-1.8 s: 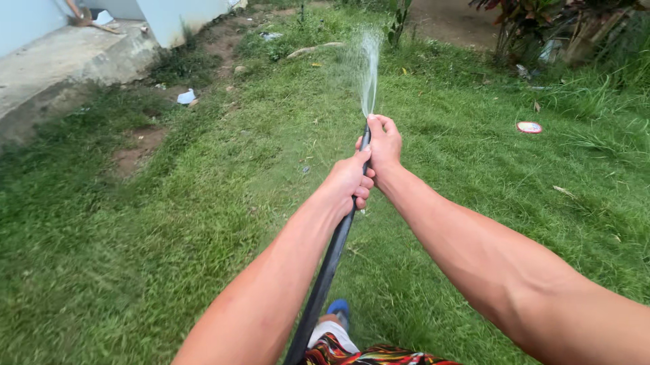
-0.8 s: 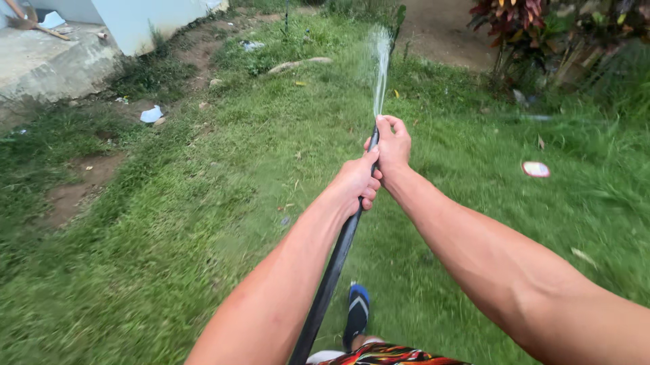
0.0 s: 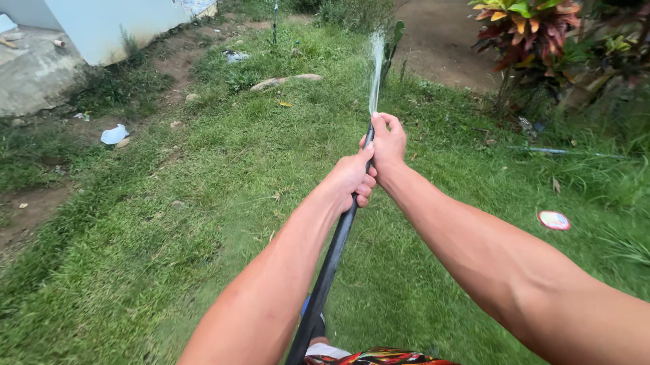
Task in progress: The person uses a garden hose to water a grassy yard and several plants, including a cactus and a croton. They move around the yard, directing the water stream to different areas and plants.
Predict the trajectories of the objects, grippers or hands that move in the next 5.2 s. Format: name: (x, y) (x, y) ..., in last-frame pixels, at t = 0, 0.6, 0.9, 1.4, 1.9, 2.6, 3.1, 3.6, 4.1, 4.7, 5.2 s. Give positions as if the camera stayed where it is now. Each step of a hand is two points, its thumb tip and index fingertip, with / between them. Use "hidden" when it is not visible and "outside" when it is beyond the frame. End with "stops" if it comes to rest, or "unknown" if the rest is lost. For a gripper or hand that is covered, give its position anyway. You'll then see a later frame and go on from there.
black garden hose: (337, 246) (333, 152) (348, 130) (376, 122) (383, 106) (379, 68) (386, 58) (409, 66) (413, 68) (418, 65) (419, 68)
left hand: (369, 145)/(370, 171) (348, 82)/(350, 100) (359, 72)/(361, 87) (388, 72)/(389, 83) (397, 59)/(398, 69) (397, 17)/(397, 28) (404, 8)/(404, 18) (424, 24)/(425, 32) (425, 27)/(426, 37) (429, 32)/(431, 42) (429, 37)/(430, 46)
right hand: (375, 115)/(373, 118) (353, 67)/(352, 70) (361, 60)/(360, 63) (390, 64)/(388, 66) (399, 52)/(398, 55) (400, 11)/(399, 15) (408, 1)/(407, 4) (426, 14)/(424, 17) (425, 18)/(423, 20) (431, 22)/(429, 26) (431, 26)/(428, 30)

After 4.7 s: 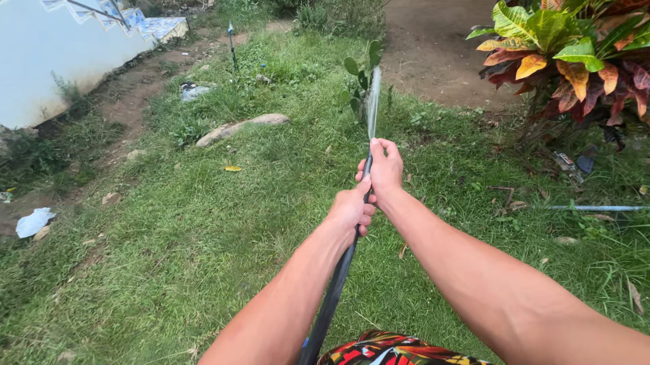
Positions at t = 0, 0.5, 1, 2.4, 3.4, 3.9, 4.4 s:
black garden hose: (347, 255) (351, 260) (336, 250) (313, 223) (314, 232) (312, 239) (321, 243)
left hand: (366, 177)/(371, 200) (368, 184)/(373, 205) (351, 174)/(357, 196) (331, 143)/(335, 163) (331, 152)/(335, 173) (328, 162)/(332, 182) (341, 168)/(345, 190)
right hand: (374, 141)/(372, 143) (375, 148)/(372, 150) (359, 139)/(356, 142) (342, 112)/(342, 117) (341, 120)/(341, 124) (339, 129)/(338, 133) (354, 138)/(354, 141)

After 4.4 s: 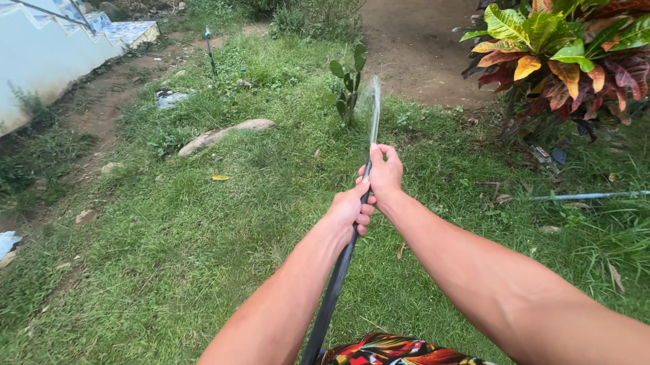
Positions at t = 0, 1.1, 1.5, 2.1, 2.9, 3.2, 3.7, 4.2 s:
black garden hose: (346, 257) (320, 253) (307, 250) (321, 249) (293, 259) (287, 260) (296, 261) (277, 261)
left hand: (365, 178)/(370, 200) (332, 175)/(337, 195) (322, 168)/(328, 189) (342, 171)/(347, 192) (307, 179)/(313, 200) (300, 181)/(306, 202) (313, 185)/(319, 206) (289, 174)/(296, 196)
right hand: (374, 146)/(372, 149) (338, 141)/(338, 143) (330, 135)/(331, 138) (354, 138)/(354, 142) (313, 146)/(316, 148) (308, 148)/(310, 149) (324, 152)/(326, 154) (297, 140)/(300, 142)

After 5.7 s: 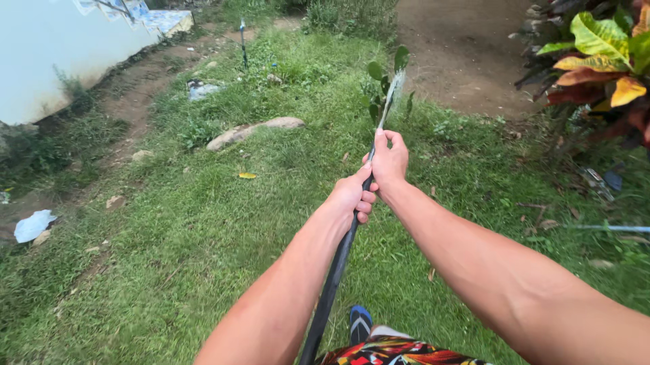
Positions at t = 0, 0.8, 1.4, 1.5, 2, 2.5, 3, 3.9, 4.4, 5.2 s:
black garden hose: (342, 251) (365, 196) (359, 194) (359, 193) (388, 215) (440, 291) (570, 335) outside outside outside
left hand: (367, 163)/(371, 187) (389, 119)/(392, 140) (382, 118)/(386, 137) (382, 118)/(385, 138) (423, 139)/(423, 162) (511, 202)/(505, 233) outside outside outside outside
right hand: (379, 131)/(377, 135) (399, 96)/(397, 102) (392, 95)/(390, 100) (391, 96)/(389, 102) (436, 115)/(433, 121) (536, 170)/(532, 173) outside outside outside outside

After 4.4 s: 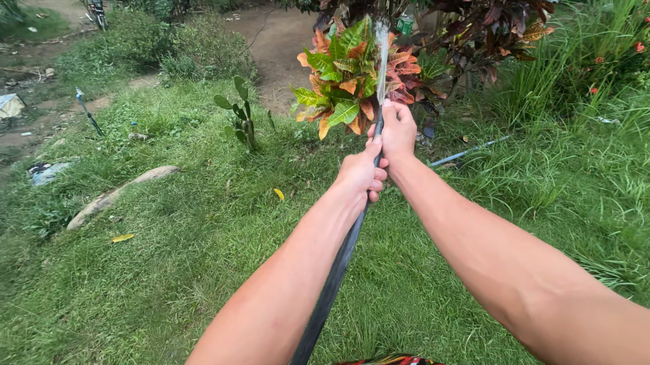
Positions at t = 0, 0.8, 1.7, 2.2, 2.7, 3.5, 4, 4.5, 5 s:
black garden hose: (351, 239) (342, 257) (356, 265) (306, 270) (249, 279) (178, 270) (195, 245) (186, 248) (192, 248)
left hand: (378, 137)/(381, 164) (366, 164)/(370, 189) (379, 184)/(383, 208) (323, 182)/(330, 204) (256, 192)/(266, 213) (176, 192)/(186, 212) (190, 174)/(199, 192) (176, 176)/(188, 193) (184, 175)/(195, 192)
right hand: (388, 101)/(382, 108) (376, 132)/(373, 136) (393, 153)/(388, 158) (335, 148)/(332, 153) (267, 159)/(267, 163) (189, 162)/(191, 167) (200, 148)/(202, 152) (183, 148)/(184, 153) (191, 147)/(193, 152)

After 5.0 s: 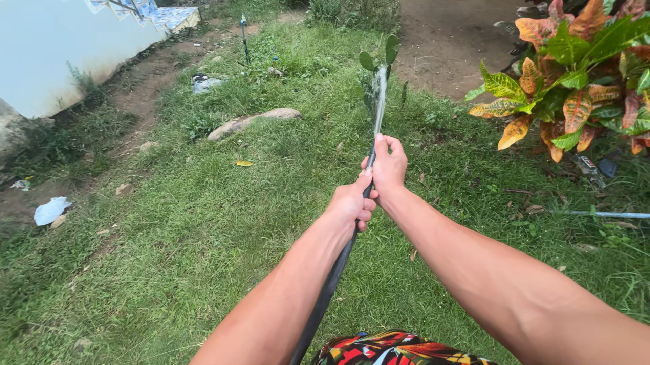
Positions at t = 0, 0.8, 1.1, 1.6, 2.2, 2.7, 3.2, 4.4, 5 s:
black garden hose: (345, 252) (338, 252) (346, 253) (351, 251) (344, 253) (363, 257) (351, 261) (338, 251) (335, 233)
left hand: (367, 171)/(372, 195) (359, 170)/(364, 194) (368, 175)/(372, 199) (377, 169)/(381, 194) (364, 171)/(369, 195) (393, 176)/(396, 204) (377, 179)/(380, 206) (358, 168)/(363, 193) (352, 153)/(358, 176)
right hand: (379, 136)/(376, 140) (373, 135)/(369, 140) (383, 141)/(379, 144) (392, 134)/(388, 139) (376, 136)/(373, 140) (410, 145)/(405, 149) (390, 147)/(388, 151) (371, 134)/(367, 138) (361, 121)/(358, 126)

